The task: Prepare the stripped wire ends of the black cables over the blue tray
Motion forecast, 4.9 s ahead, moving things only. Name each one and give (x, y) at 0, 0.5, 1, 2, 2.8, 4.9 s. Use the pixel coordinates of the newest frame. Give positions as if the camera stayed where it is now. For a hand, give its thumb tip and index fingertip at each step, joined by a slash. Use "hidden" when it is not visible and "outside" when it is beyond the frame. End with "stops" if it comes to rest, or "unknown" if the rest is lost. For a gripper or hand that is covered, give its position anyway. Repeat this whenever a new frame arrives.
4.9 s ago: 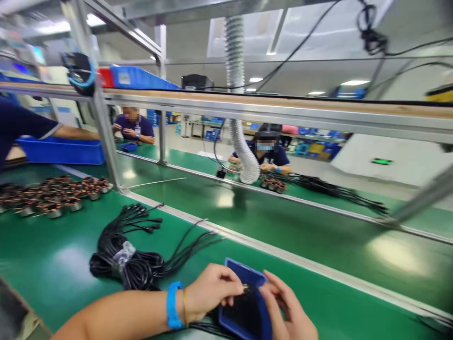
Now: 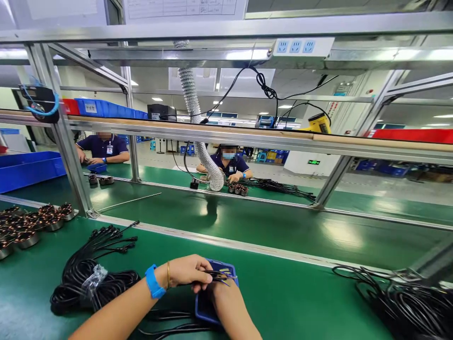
black cables with stripped wire ends: (214, 275) (217, 272) (215, 269) (214, 272) (215, 271) (204, 259)
left hand: (215, 285)/(210, 281) (225, 274)/(221, 277) (220, 272)/(215, 275) (223, 275)/(216, 281) (222, 275)/(216, 280) (216, 269)/(208, 263)
right hand: (212, 285)/(203, 288) (221, 278)/(213, 278) (231, 274)/(226, 274) (232, 275)/(227, 274) (228, 274)/(219, 269) (216, 292)/(215, 294)

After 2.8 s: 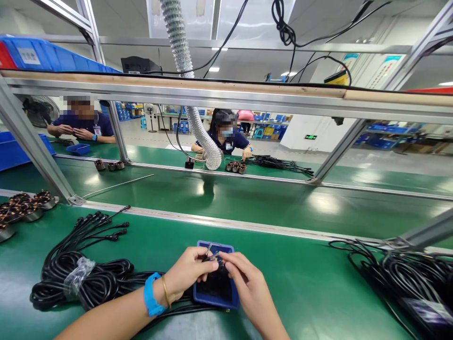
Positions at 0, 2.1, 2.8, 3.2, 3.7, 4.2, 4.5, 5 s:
black cables with stripped wire ends: (213, 259) (200, 246) (209, 255) (208, 256) (208, 255) (209, 256) stops
left hand: (221, 263)/(214, 266) (214, 257)/(205, 249) (218, 258)/(211, 261) (218, 258)/(212, 262) (218, 258)/(212, 260) (219, 259)/(212, 263) (221, 260)/(212, 264) (220, 265)/(212, 266)
right hand: (227, 262)/(218, 255) (214, 276)/(213, 277) (223, 259)/(219, 261) (228, 259)/(223, 260) (227, 261)/(221, 262) (231, 258)/(227, 260) (227, 261)/(223, 262) (227, 259)/(219, 260)

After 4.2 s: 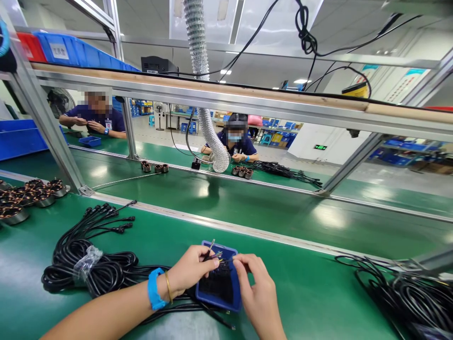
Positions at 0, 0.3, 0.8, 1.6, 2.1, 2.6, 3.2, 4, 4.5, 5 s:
left hand: (225, 261)/(216, 265) (226, 262)/(216, 265) (226, 267)/(216, 267) (224, 269)/(216, 271) (219, 273)/(214, 261) (220, 254)/(214, 256) (220, 257)/(212, 266) stops
right hand: (237, 262)/(231, 263) (233, 264)/(227, 265) (232, 262)/(223, 262) (229, 264)/(221, 266) (220, 266)/(216, 267) (217, 280)/(211, 274) (231, 261)/(224, 266) (237, 258)/(230, 261) (229, 260)/(223, 268) (251, 258)/(249, 263)

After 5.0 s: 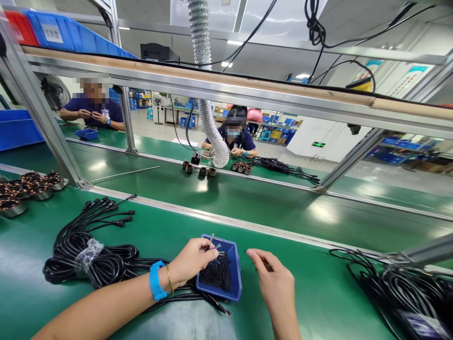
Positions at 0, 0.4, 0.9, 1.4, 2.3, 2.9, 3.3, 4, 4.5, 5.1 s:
left hand: (223, 250)/(214, 256) (223, 251)/(216, 257) (223, 252)/(215, 257) (222, 252)/(215, 257) (223, 260)/(216, 265) (223, 262)/(218, 267) (224, 263)/(216, 265) (227, 260)/(221, 262) (220, 252)/(212, 258) (221, 258)/(214, 261)
right hand: (251, 250)/(248, 255) (229, 255)/(226, 262) (229, 254)/(227, 261) (230, 255)/(228, 262) (230, 254)/(233, 246) (232, 255)/(234, 248) (229, 258)/(230, 249) (227, 261)/(225, 253) (214, 264)/(208, 267) (232, 259)/(230, 262)

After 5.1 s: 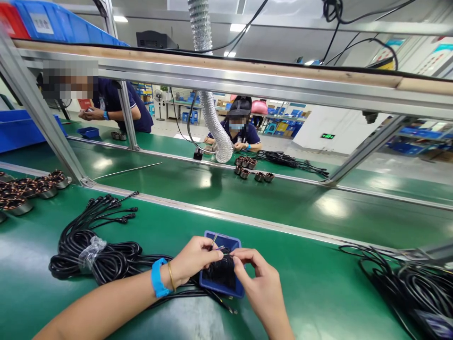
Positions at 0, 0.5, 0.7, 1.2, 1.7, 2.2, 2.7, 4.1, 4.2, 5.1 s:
left hand: (224, 255)/(217, 258) (223, 258)/(219, 253) (225, 255)/(217, 250) (221, 243)/(218, 253) (224, 252)/(220, 255) (224, 252)/(218, 256) (226, 255)/(220, 257) stops
right hand: (236, 257)/(233, 259) (228, 260)/(227, 261) (224, 258)/(222, 259) (219, 269)/(214, 269) (226, 254)/(223, 256) (235, 252)/(232, 257) (236, 252)/(233, 255) (228, 259)/(227, 263) (229, 257)/(227, 261) (235, 255)/(232, 253)

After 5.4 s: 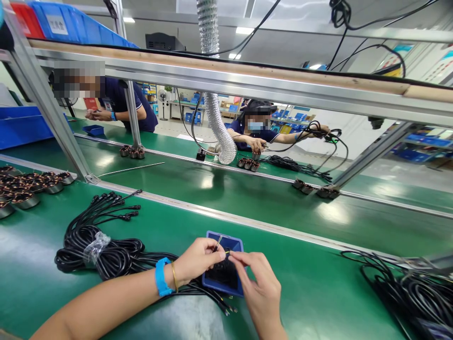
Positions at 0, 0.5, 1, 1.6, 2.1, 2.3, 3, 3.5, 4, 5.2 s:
black cables with stripped wire ends: (222, 249) (221, 251) (222, 252) (221, 249) (216, 247) (216, 250) (216, 241) (221, 247) (224, 250) (225, 251)
left hand: (231, 256)/(224, 259) (232, 261)/(226, 264) (233, 263)/(226, 265) (229, 257)/(225, 258) (224, 259)/(220, 251) (224, 261)/(219, 251) (221, 242)/(223, 246) (226, 252)/(222, 254) (226, 254)/(223, 256) (227, 257)/(226, 260)
right hand: (235, 258)/(231, 256) (242, 256)/(242, 253) (240, 256)/(240, 255) (234, 257)/(231, 255) (230, 262)/(227, 252) (228, 258)/(225, 261) (228, 274)/(223, 279) (218, 259)/(214, 264) (240, 253)/(235, 255) (236, 256)/(233, 255)

